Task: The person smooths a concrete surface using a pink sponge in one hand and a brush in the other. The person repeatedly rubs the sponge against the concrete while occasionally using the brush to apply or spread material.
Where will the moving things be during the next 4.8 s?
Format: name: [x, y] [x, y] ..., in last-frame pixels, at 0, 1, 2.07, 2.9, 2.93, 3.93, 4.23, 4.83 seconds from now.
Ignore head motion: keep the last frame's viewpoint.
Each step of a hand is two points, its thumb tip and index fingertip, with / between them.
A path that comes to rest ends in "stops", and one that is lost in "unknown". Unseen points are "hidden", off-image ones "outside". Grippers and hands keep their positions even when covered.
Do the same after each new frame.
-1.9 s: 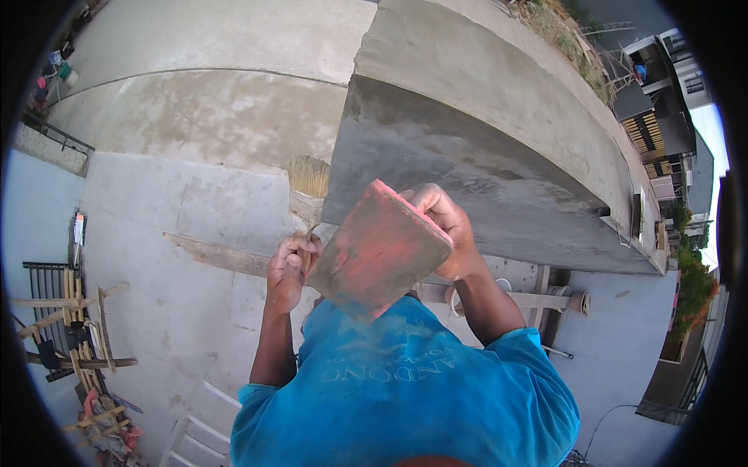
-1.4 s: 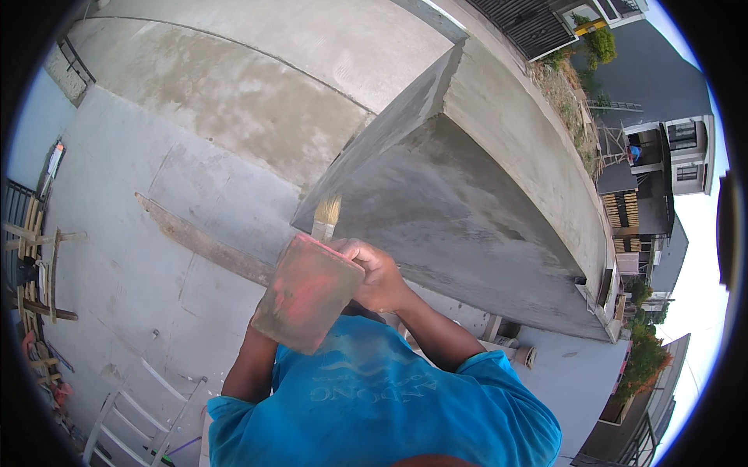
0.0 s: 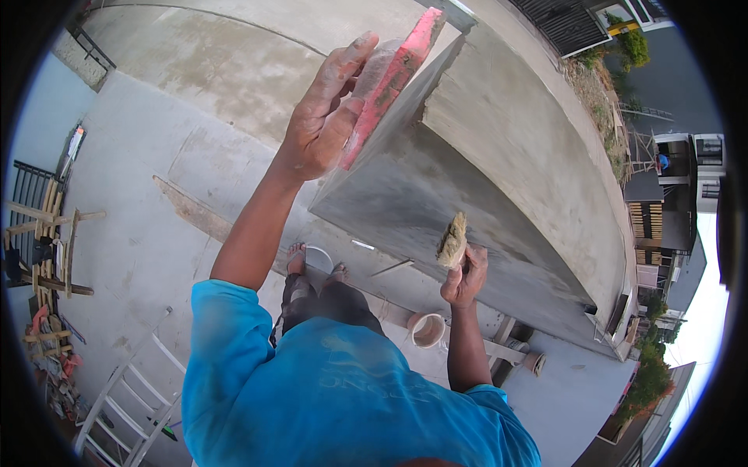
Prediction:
pink sponge float: [390, 88] [440, 85] [354, 140] [464, 73] [448, 86] [446, 72] [348, 177] [340, 177]
left hand: [355, 99]/[364, 36] [412, 86]/[436, 56] [349, 138]/[366, 120] [436, 73]/[460, 48] [422, 86]/[445, 63] [414, 74]/[438, 45] [340, 172]/[357, 158] [333, 173]/[348, 156]
right hand: [453, 265]/[466, 245] [456, 262]/[467, 245] [455, 259]/[465, 246] [452, 260]/[463, 248] [452, 258]/[463, 246] [452, 252]/[462, 241] stops

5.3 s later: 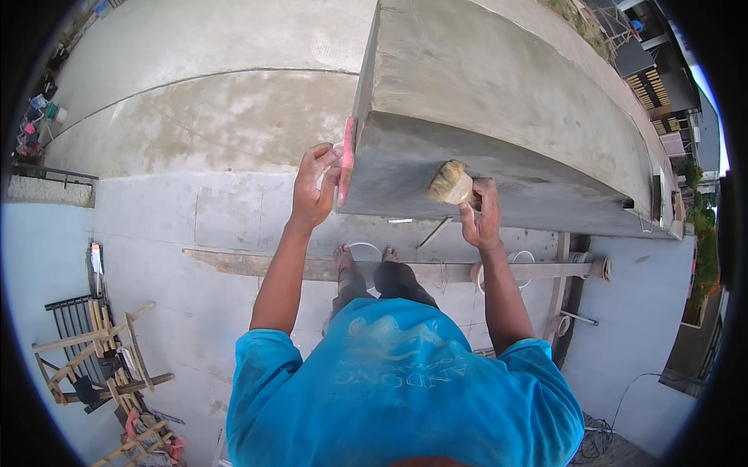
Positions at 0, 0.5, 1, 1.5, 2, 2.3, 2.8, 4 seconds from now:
pink sponge float: [346, 161] [346, 153] [309, 287] [324, 298] [392, 338] [535, 46] [468, 99] [500, 86]
wooden paintbrush: [456, 188] [453, 186] [298, 215] [251, 253] [270, 217] [263, 225] [266, 230] [254, 216]
left hand: [331, 163]/[336, 143] [330, 163]/[334, 142] [284, 291]/[293, 255] [290, 308]/[288, 258] [291, 277]/[296, 247] [286, 264]/[293, 250] [282, 260]/[288, 251] [265, 245]/[249, 229]
right hand: [460, 201]/[469, 188] [458, 200]/[464, 186] [320, 242]/[321, 234] [336, 277]/[328, 265] [431, 331]/[356, 279] [546, 30]/outside [483, 92]/[445, 76] [539, 76]/[513, 41]

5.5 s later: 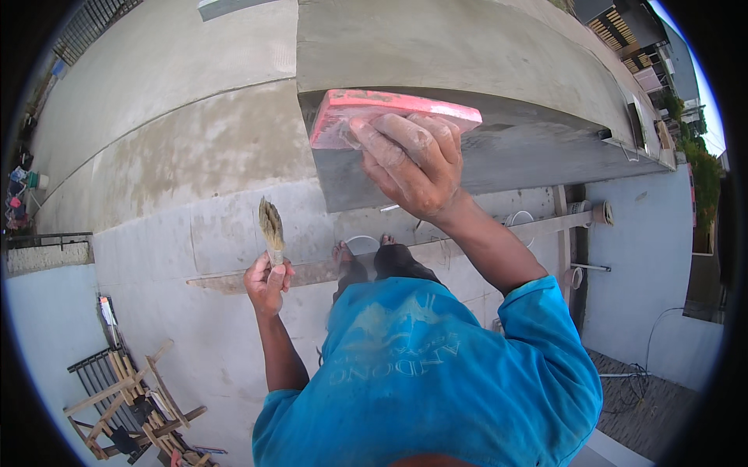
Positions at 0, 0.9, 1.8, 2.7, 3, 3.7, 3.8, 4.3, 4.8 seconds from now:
pink sponge float: [392, 117] [661, 198] [656, 160] [660, 174] [678, 183] [570, 30] outside outside outside
wooden paintbrush: [273, 237] [328, 212] [628, 69] [628, 75] [646, 66] [93, 214] [151, 250] [276, 275] [286, 269]
left hand: [279, 262]/[282, 244] [351, 224]/[338, 216] [628, 94]/[614, 84] [623, 91]/[618, 89] [638, 78]/[628, 78] [159, 194]/[164, 211] [193, 242]/[195, 255] [299, 280]/[299, 290] [308, 275]/[308, 282]
right hand: [370, 152]/[353, 130] [668, 192]/[670, 178] [659, 150]/[651, 139] [660, 160]/[654, 150] [686, 178]/[682, 160] [574, 9]/outside outside outside outside

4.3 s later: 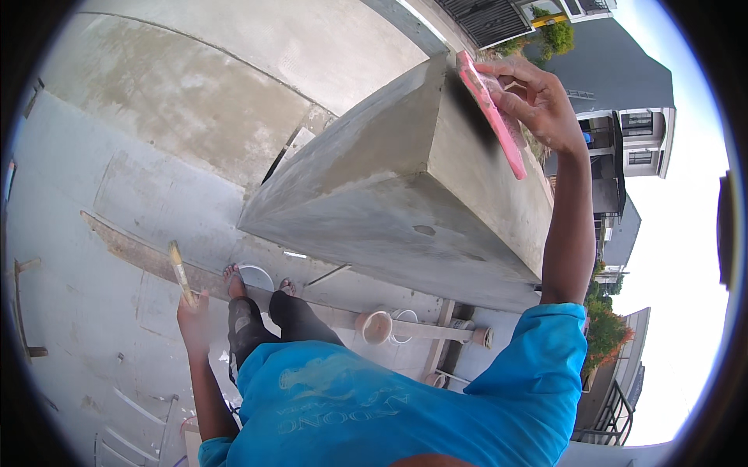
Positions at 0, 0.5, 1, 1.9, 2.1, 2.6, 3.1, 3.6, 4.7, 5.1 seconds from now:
pink sponge float: [491, 113] [486, 110] [497, 103] [518, 159] [487, 106] [499, 97] [490, 100] [526, 128] [494, 135] [483, 181]
wooden paintbrush: [181, 276] [192, 274] [192, 274] [184, 275] [183, 269] [183, 268] [176, 273] [170, 260] [162, 268] [162, 265]
left hand: [203, 293]/[198, 304] [213, 292]/[208, 298] [210, 289]/[206, 300] [202, 289]/[199, 299] [201, 286]/[197, 295] [201, 285]/[196, 294] [198, 288]/[193, 297] [195, 279]/[188, 290] [179, 289]/[179, 292] [177, 291]/[178, 288]
right hand: [490, 93]/[477, 67] [490, 89]/[474, 67] [488, 75]/[482, 62] [510, 138]/[499, 111] [486, 80]/[481, 65] [498, 73]/[491, 61] [490, 79]/[485, 66] [525, 102]/[518, 81] [491, 114]/[480, 95] [480, 159]/[466, 143]

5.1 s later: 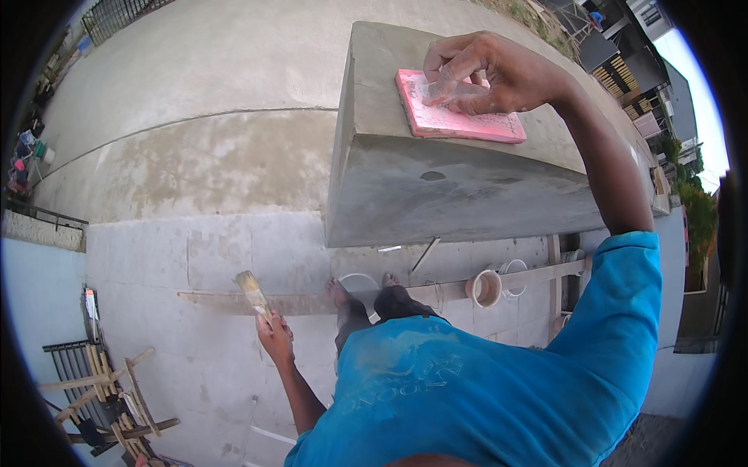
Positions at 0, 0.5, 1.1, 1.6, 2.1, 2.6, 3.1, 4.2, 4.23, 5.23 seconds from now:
pink sponge float: [456, 109] [460, 101] [489, 239] [285, 324] [295, 335] [316, 62] [362, 74] [376, 40] [377, 47] [352, 241]
wooden paintbrush: [256, 298] [246, 282] [242, 263] [273, 243] [360, 262] [529, 207] [531, 207] [536, 203] [537, 205] [401, 225]
left hand: [275, 314]/[275, 312] [263, 308]/[261, 298] [285, 309]/[287, 297] [263, 306]/[276, 287] [253, 329]/[265, 302] [306, 68]/[288, 36] [353, 89]/[357, 55] [354, 53]/[356, 10] [356, 57]/[360, 16] [340, 254]/[334, 220]
right hand: [440, 91]/[418, 85] [443, 87]/[422, 84] [510, 228]/[500, 204] [298, 298]/[294, 282] [339, 299]/[331, 292] [500, 202]/[488, 202] [500, 201]/[480, 208] [503, 201]/[495, 201] [503, 202]/[495, 202] [406, 231]/[407, 206]

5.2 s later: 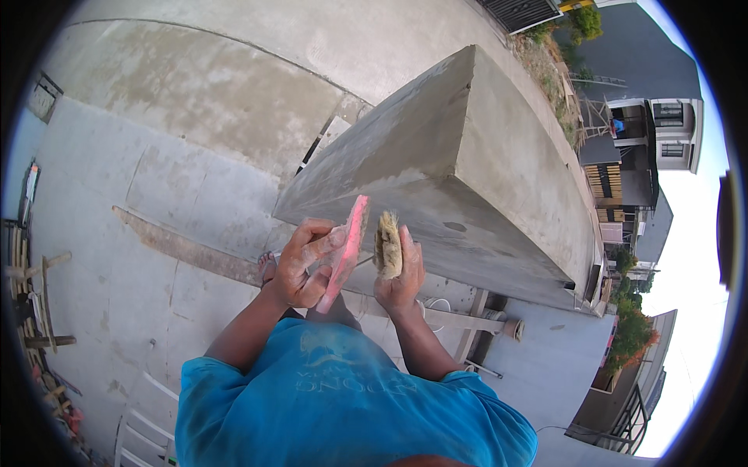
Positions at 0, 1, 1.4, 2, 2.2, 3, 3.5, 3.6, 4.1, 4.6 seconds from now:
pink sponge float: [344, 252] [363, 136] [377, 155] [369, 172] [447, 81] [420, 65] [323, 188] [302, 196] [380, 101] [433, 99]
wooden paintbrush: [388, 248] [486, 279] [498, 277] [502, 271] [501, 264] [498, 259] [505, 260] [504, 262] [487, 261] [482, 268]
left hand: [322, 258]/[337, 224] [360, 123]/[375, 95] [383, 121]/[389, 102] [370, 144]/[386, 119] [428, 69]/[443, 44] [432, 51]/[453, 35] [327, 168]/[353, 167] [311, 172]/[335, 166] [360, 102]/[378, 66] [421, 96]/[445, 77]
right hand: [389, 255]/[403, 232] [463, 259]/[471, 253] [469, 261]/[473, 257] [472, 260]/[474, 256] [472, 258]/[472, 257] [473, 253]/[471, 248] [476, 255]/[475, 246] [476, 254]/[475, 248] [466, 264]/[469, 251] [458, 273]/[466, 255]

